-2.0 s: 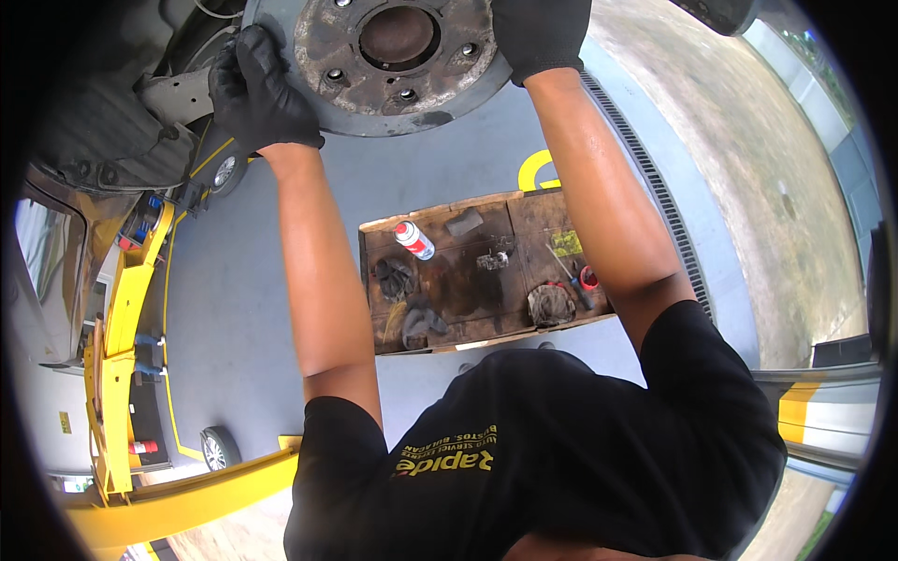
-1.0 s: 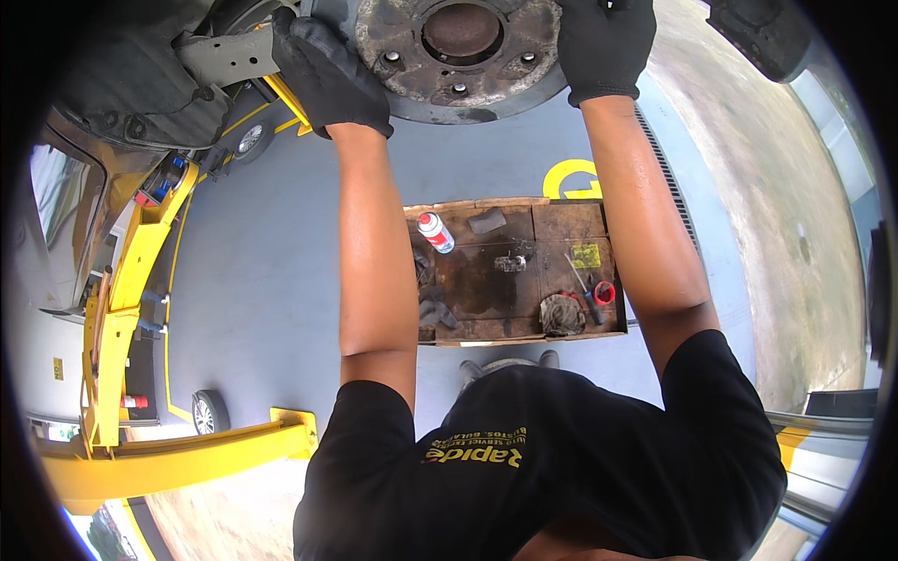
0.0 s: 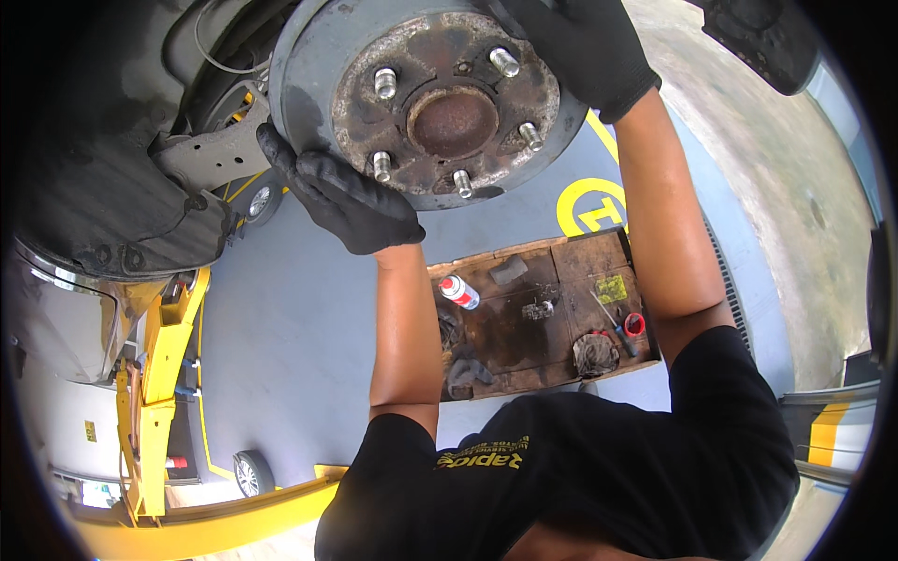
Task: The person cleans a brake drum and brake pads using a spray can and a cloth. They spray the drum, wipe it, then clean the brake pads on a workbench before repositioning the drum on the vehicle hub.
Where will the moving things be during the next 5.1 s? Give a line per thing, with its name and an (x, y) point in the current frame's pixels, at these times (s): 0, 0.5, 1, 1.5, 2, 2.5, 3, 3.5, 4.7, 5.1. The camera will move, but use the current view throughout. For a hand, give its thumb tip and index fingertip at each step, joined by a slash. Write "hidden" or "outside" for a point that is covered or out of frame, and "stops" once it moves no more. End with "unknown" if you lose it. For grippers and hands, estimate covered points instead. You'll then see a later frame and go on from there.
round metal brake drum: (442, 107) (444, 104) (442, 103) (440, 102) (431, 98) (434, 103) (426, 104) (432, 98) (463, 99) (503, 106)
left hand: (321, 165)/(274, 127) (229, 111)/(224, 60) (309, 75)/(267, 39) (247, 123)/(205, 91) unknown
right hand: outside (580, 3)/outside (586, 46)/(587, 4) (485, 96)/(491, 68) (531, 233)/(522, 213) outside (496, 20)/outside (566, 186)/(575, 152) outside (465, 437)/(453, 427)

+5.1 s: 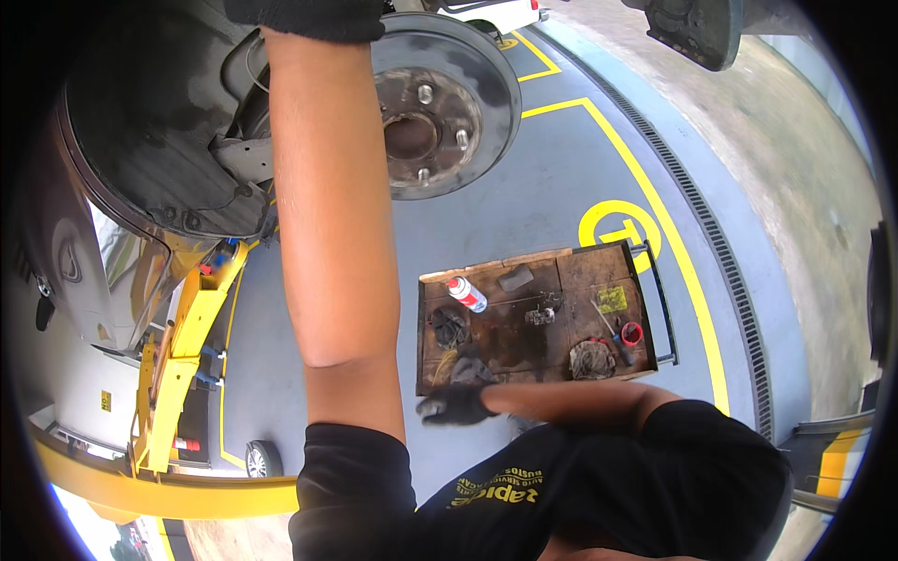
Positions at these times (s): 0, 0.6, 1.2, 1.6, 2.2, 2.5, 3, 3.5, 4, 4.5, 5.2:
cardboard-lined tool cart: (533, 320) (533, 331) (494, 350) (463, 363) (380, 358) (341, 347) (294, 352) (275, 352) (271, 344) (261, 357) (248, 363)
right hand: (424, 408)/(419, 402) (653, 342)/(656, 339) (594, 362)/(603, 358) (567, 350)/(577, 346) (510, 333)/(523, 330) (470, 323)/(484, 321) (384, 329)/(400, 328) (319, 350)/(333, 352) (308, 366)/(321, 372) (309, 378)/(317, 384) (280, 387)/(287, 380)

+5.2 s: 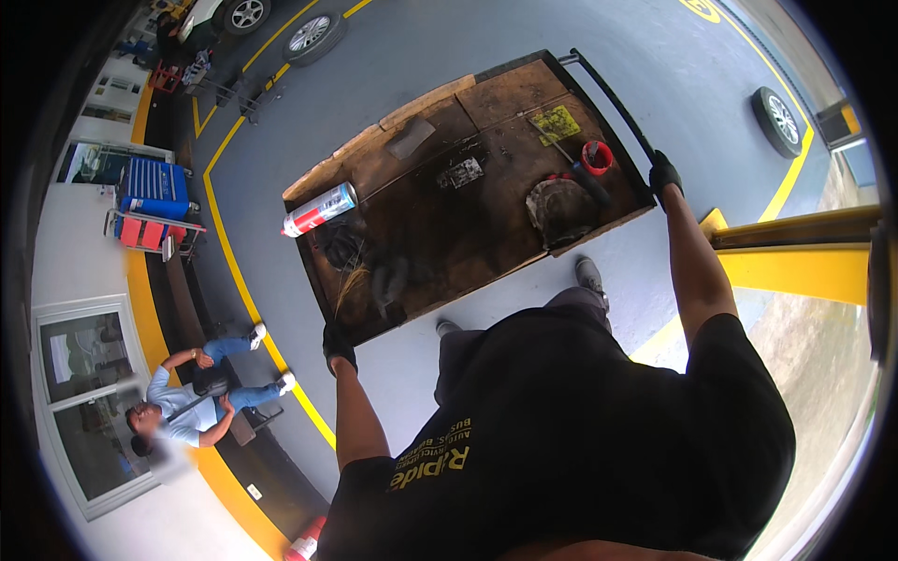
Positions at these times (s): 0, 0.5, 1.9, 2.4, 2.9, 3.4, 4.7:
grey brake pad: (563, 359) (563, 359) (563, 359) (563, 359) (563, 359) (563, 359) (506, 374)
grey brake pad: (556, 373) (556, 373) (556, 373) (556, 373) (556, 373) (556, 373) (573, 390)
left hand: (331, 318)/(336, 314) (345, 329)/(353, 331) outside (501, 550)/(566, 515) (537, 532)/(594, 498) (664, 345)/(656, 328) (502, 393)/(494, 374)
right hand: (656, 167)/(654, 150) (653, 172)/(651, 153) outside (552, 548)/(560, 510) outside/(569, 546) outside (563, 400)/(569, 380)

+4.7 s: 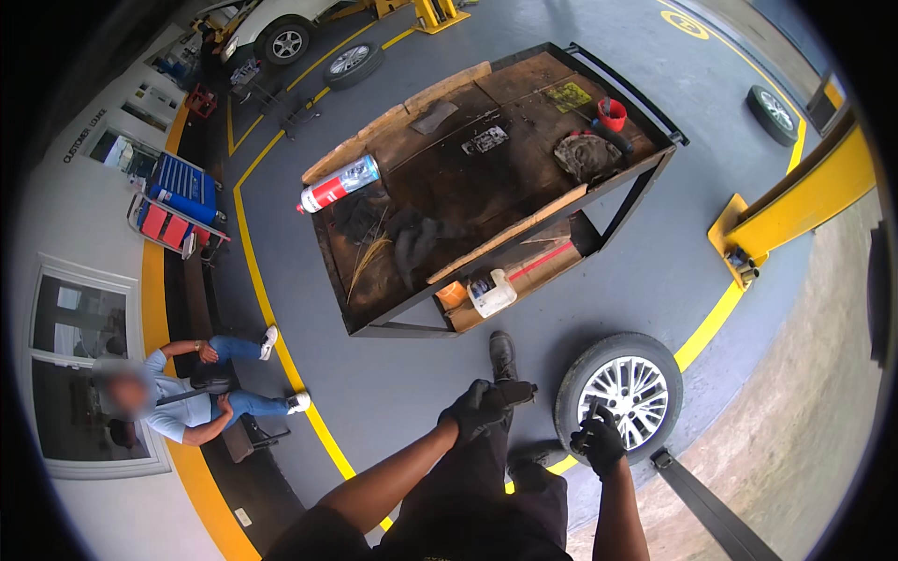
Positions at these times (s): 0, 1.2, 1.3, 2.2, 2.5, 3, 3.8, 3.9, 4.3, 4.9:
grey sandpaper piece: (435, 116) (448, 126) (451, 130) (424, 215) (447, 225) (456, 210) (458, 220) (464, 219) (471, 226) (456, 217)
grey brake pad: (511, 393) hidden hidden (452, 261) (468, 261) (481, 259) (453, 238) (456, 237) (473, 244) (452, 244)
grey brake pad: (593, 417) (480, 221) stops
dark grey cloth: (414, 241) (404, 273) (372, 287) (383, 276) stops
left hand: (504, 415)/(496, 393) (443, 246)/(436, 235) (409, 276)/(404, 266) (462, 261)/(448, 245) (473, 254)/(466, 241) (486, 252)/(473, 231) (480, 235)/(466, 231) (483, 235)/(465, 229) (485, 239)/(474, 241) (479, 245)/(461, 239)
right hand: (582, 428)/(588, 404) (457, 128)/(435, 116) (457, 134)/(434, 124) (438, 227)/(444, 226) (441, 221)/(443, 201) (473, 225)/(463, 221) (458, 229)/(457, 222) (462, 227)/(463, 220) (480, 231)/(481, 226) (466, 221)/(461, 211)

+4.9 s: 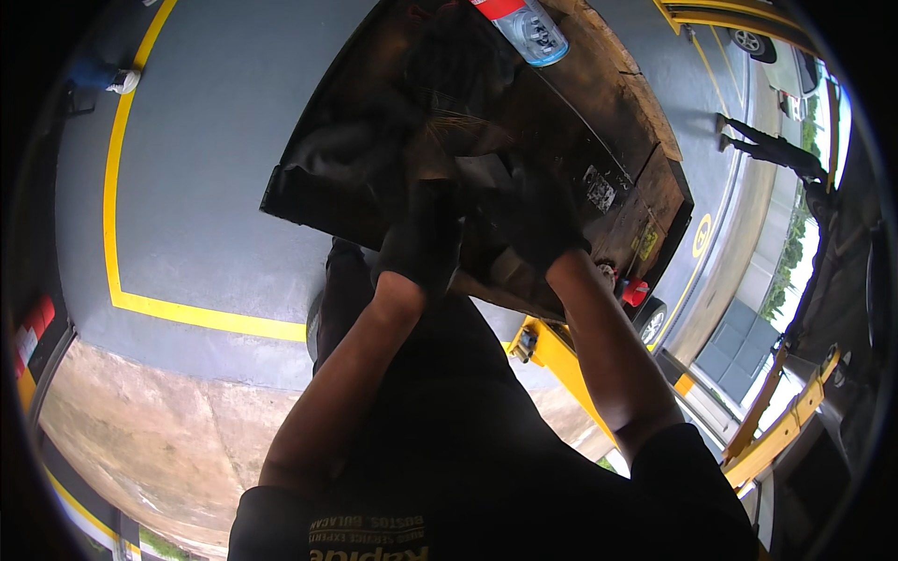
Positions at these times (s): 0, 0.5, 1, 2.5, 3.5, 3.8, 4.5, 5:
grey brake pad: (442, 189) (438, 186) (441, 186) (435, 267) (435, 278) (440, 271) (448, 278) (443, 269)
left hand: (457, 225)/(454, 195) (463, 214)/(444, 188) (453, 216)/(445, 194) (460, 238)/(459, 234) (459, 215)/(467, 217) (457, 225)/(461, 222) (456, 261)/(460, 232) (446, 251)/(448, 227)
right hand: (481, 189)/(489, 166) (469, 188)/(476, 169) (465, 187)/(476, 170) (475, 187)/(481, 171) (460, 210)/(470, 183) (458, 185)/(465, 167) (453, 176)/(463, 153) (462, 174)/(472, 166)

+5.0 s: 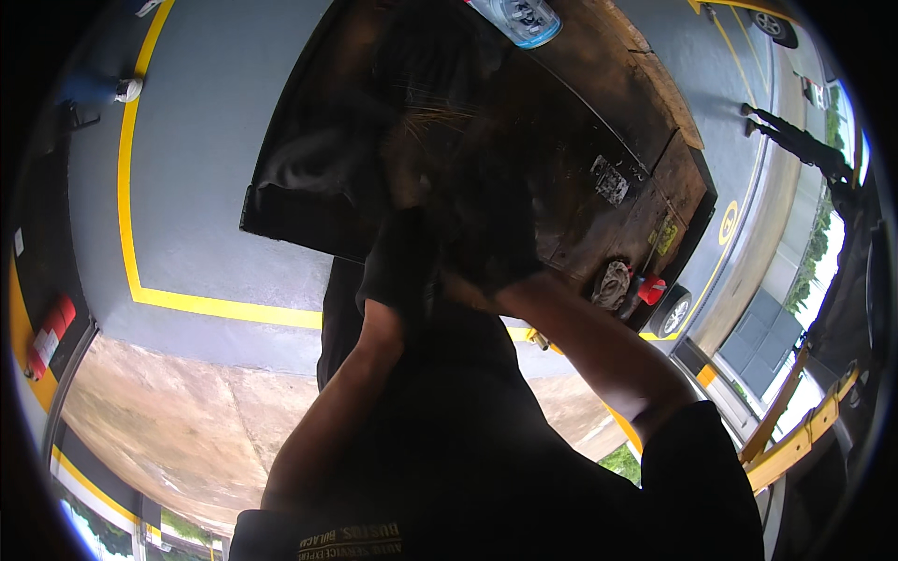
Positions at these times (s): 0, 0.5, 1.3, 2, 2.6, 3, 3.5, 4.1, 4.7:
grey brake pad: (432, 273) (429, 181) (410, 189) (441, 214) (447, 212) (428, 227) (399, 215) (355, 199) (355, 199)
left hand: (436, 255)/(437, 229) (412, 260)/(425, 244) (411, 241)/(392, 210) (441, 256)/(423, 191) (396, 197)/(421, 219) (424, 229)/(423, 201) (392, 235)/(421, 198) (427, 271)/(411, 232) (486, 257)/(489, 233)
right hand: (448, 173)/(461, 162) (483, 212)/(491, 191) (464, 173)/(472, 166) (476, 181)/(485, 168) (466, 191)/(477, 176) (456, 203)/(462, 200) (448, 182)/(458, 163) (569, 241)/(578, 215) (527, 247)/(527, 220)

